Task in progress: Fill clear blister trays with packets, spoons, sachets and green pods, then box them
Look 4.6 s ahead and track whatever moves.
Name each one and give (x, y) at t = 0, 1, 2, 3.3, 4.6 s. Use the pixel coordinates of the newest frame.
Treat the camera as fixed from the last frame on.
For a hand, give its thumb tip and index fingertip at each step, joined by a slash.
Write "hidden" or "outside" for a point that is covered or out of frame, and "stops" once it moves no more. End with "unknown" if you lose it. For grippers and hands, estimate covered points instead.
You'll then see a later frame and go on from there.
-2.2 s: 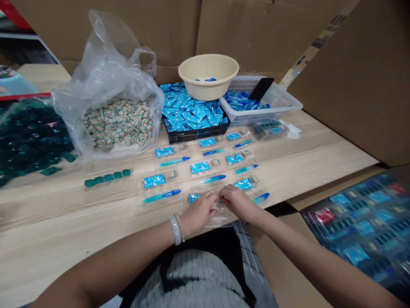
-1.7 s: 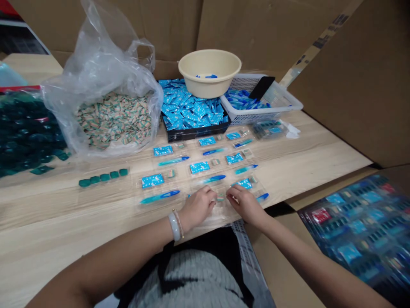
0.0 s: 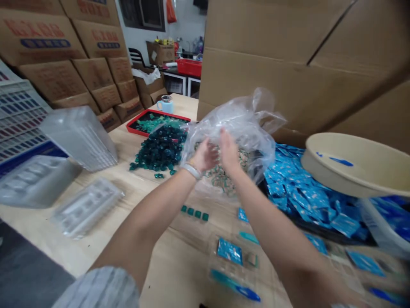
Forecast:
clear blister tray with five green pods: (192, 218) (227, 216) (228, 269) (248, 262) (248, 262)
thin stack of clear blister trays: (88, 208) (88, 208) (88, 208) hidden (79, 206)
left hand: (211, 131)/(224, 140) (219, 231)/(211, 212) (147, 238)/(146, 217) unknown
right hand: (221, 141)/(215, 138) (266, 246)/(264, 245) (230, 283)/(217, 266) (167, 260)/(157, 244) (77, 193)/(74, 185)

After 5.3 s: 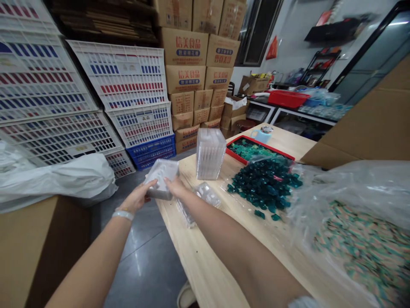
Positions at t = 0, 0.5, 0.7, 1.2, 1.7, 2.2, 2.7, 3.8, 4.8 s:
thick stack of five-pocket blister trays: (162, 179) (201, 230) (268, 280) (254, 255) (247, 247) (226, 234) (222, 228) (229, 221) (220, 213)
thin stack of clear blister trays: (201, 202) (201, 203) (202, 204) (179, 185) stops
left hand: (156, 181)/(154, 183) (187, 263)/(177, 238) (201, 235)/(203, 217) (219, 232)/(217, 206) (230, 247)/(234, 232) (231, 252)/(233, 226) (226, 242)/(233, 223) (226, 231)/(228, 213) (225, 230)/(225, 227)

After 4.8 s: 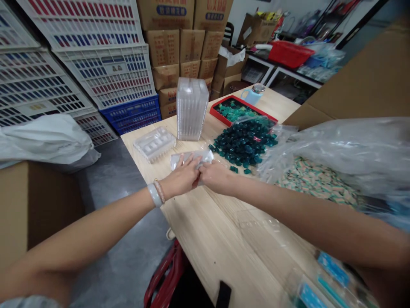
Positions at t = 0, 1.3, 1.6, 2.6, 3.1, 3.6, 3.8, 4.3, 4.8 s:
thick stack of five-pocket blister trays: (192, 165) (192, 164) (193, 159) (192, 159) (191, 156) stops
single clear blister tray: hidden hidden hidden hidden hidden (181, 234) (186, 210) (193, 202) (193, 202)
left hand: (196, 180)/(197, 178) (194, 173)/(191, 165) (195, 174)/(194, 165) (195, 170)/(197, 160) (191, 167)/(192, 167) (184, 227)/(185, 229) (194, 216)/(194, 216) (236, 174)/(238, 170) (246, 163)/(242, 167)

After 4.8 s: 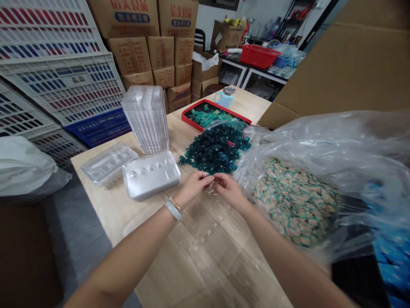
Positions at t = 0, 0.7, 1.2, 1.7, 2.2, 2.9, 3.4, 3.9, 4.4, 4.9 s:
green pod: (215, 179) (218, 217) (225, 215) (221, 215) (220, 220) (223, 220) stops
green pod: (209, 177) (207, 185) (214, 186) (214, 225) (213, 230) (209, 260) (216, 228) stops
left hand: (213, 178)/(211, 183) (207, 190)/(206, 186) (216, 191)/(218, 191) (215, 228)/(218, 223) (216, 231)/(215, 233) (214, 267)/(221, 261) (205, 254)/(210, 249) (206, 253)/(210, 248) (206, 257)/(210, 252) (216, 177)/(216, 174)
right hand: (213, 185)/(211, 179) (221, 221)/(217, 220) (227, 220)/(225, 218) (223, 221)/(222, 222) (220, 239)/(217, 240) (216, 275)/(210, 262) (218, 235)/(218, 233) (219, 233)/(216, 226) (219, 238)/(212, 229) (224, 185)/(220, 185)

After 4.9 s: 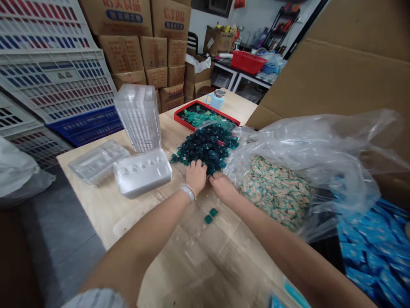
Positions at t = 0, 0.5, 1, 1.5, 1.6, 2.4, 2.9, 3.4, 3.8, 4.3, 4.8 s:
green pod: hidden (214, 180) (216, 194) (203, 228) stops
green pod: hidden hidden hidden (204, 174) (199, 187) (198, 245) (197, 265) (196, 265) (196, 265) (197, 235) (196, 234)
left hand: (206, 173)/(206, 170) (213, 180)/(215, 179) (215, 195)/(215, 199) (203, 179)/(207, 178) (199, 190)/(203, 187) (200, 247)/(201, 246) (197, 276)/(208, 268) (190, 276)/(203, 268) (197, 266)/(199, 272) (187, 252)/(190, 252) (209, 158)/(211, 158)
right hand: (213, 180)/(210, 180) (213, 179)/(211, 178) (218, 198)/(216, 194) (204, 230)/(202, 230) (202, 230)/(201, 228) (201, 250)/(201, 253) (202, 274)/(199, 277) (197, 273)/(201, 278) (198, 278)/(194, 266) (199, 242)/(193, 239) (222, 155)/(218, 152)

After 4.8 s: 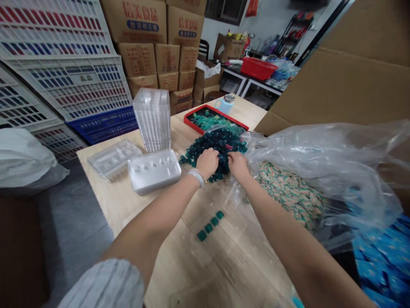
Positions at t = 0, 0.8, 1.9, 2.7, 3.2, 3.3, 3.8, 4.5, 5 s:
green pod: hidden (222, 173) (194, 238) (212, 248) (214, 229) (214, 228) (208, 252) (201, 236) (196, 240)
left hand: (219, 160)/(220, 161) (219, 176)/(222, 174) (190, 235)/(196, 236) (193, 219)/(200, 214) (208, 220)/(209, 226) (211, 234)/(210, 238) (209, 259)/(206, 259) (203, 242)/(195, 251) (195, 231)/(194, 243)
right hand: (231, 158)/(227, 155) (225, 175)/(224, 170) (196, 246)/(198, 239) (214, 250)/(213, 241) (218, 236)/(220, 222) (214, 238)/(215, 224) (213, 254)/(204, 245) (227, 188)/(226, 191) (202, 239)/(194, 230)

